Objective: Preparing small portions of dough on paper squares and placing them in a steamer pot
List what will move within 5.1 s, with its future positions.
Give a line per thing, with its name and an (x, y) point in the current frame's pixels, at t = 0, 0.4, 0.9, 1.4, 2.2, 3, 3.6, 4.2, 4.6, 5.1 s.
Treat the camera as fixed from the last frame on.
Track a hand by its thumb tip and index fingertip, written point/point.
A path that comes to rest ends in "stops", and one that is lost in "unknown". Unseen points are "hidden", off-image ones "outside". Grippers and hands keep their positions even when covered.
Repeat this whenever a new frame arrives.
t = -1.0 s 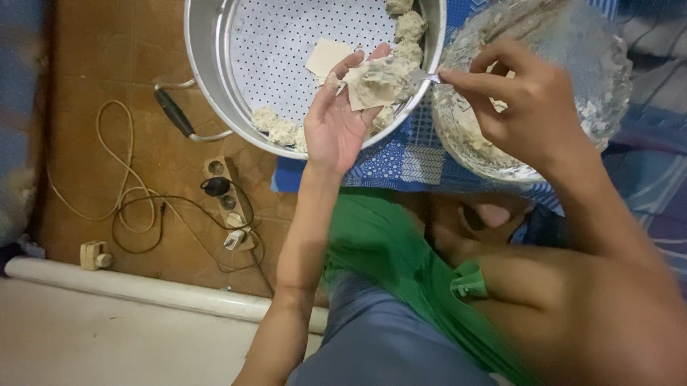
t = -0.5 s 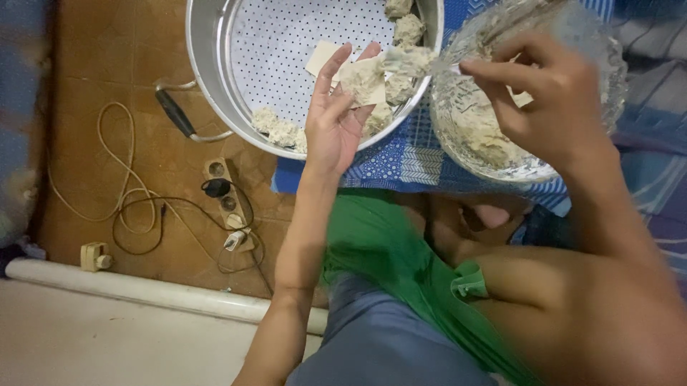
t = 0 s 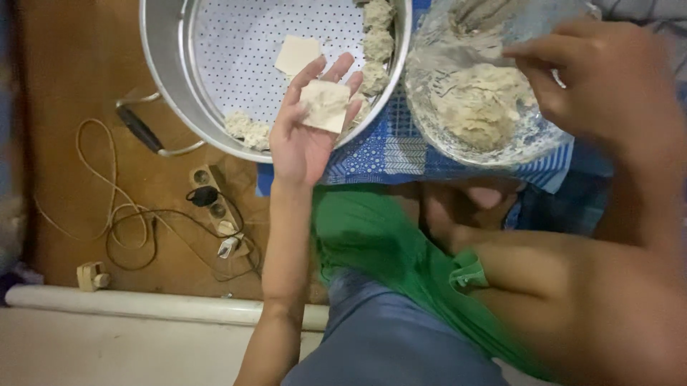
metal fork: (488, 54) (491, 110) (480, 110) (471, 102) (477, 104) (484, 71) (471, 78) (491, 72) (477, 68) (437, 53)
paper square topped with dough: (323, 105) (339, 112) (341, 107) (342, 106) (343, 105) stops
left hand: (316, 105)/(324, 62) (330, 102)/(329, 67) (328, 98)/(342, 70) (327, 97)/(347, 67) (323, 90)/(345, 65) (324, 93)/(343, 67) (327, 93)/(344, 65) (328, 97)/(345, 64) (330, 97)/(351, 70) (326, 92)/(354, 71)
right hand: (521, 65)/(510, 49) (526, 99)/(541, 119) (501, 106)/(520, 124) (480, 99)/(492, 100) (500, 99)/(515, 102) (495, 63)/(512, 70) (482, 80)/(513, 110) (518, 66)/(526, 83) (502, 59)/(505, 77) (474, 67)/(461, 51)

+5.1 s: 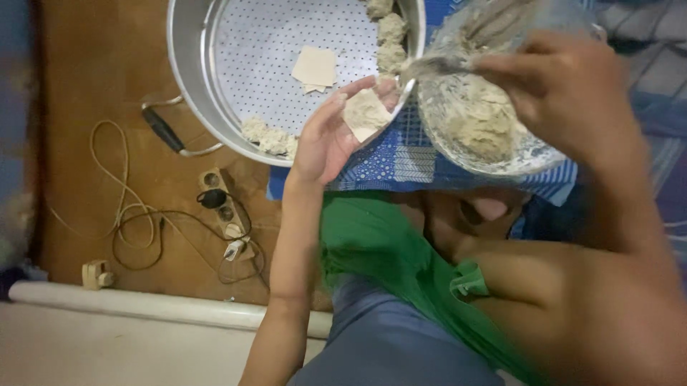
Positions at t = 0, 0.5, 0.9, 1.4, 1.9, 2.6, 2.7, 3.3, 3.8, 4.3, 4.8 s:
metal fork: (453, 66) (411, 105) (411, 109) (408, 110) (418, 98) (424, 86) (418, 91) (412, 94) (411, 95) (421, 80) (428, 71)
paper square topped with dough: (366, 114) (367, 128) (369, 131) (367, 130) (364, 124) (358, 113) (358, 113) (360, 112) (359, 113) (354, 110) (360, 109)
left hand: (347, 99)/(373, 81) (360, 106)/(387, 97) (383, 123)/(392, 103) (380, 123)/(390, 105) (375, 118)/(386, 92) (367, 104)/(358, 68) (364, 105)/(356, 66) (358, 113)/(338, 58) (355, 114)/(329, 58) (346, 113)/(321, 56) (350, 119)/(349, 62)
right hand: (488, 80)/(476, 65) (441, 107)/(420, 97) (445, 103)/(420, 102) (454, 97)/(418, 104) (463, 85)/(434, 88) (463, 88)/(445, 81) (455, 92)/(436, 84) (449, 93)/(429, 88) (449, 93)/(425, 90) (456, 84)/(437, 79) (473, 65)/(447, 66)

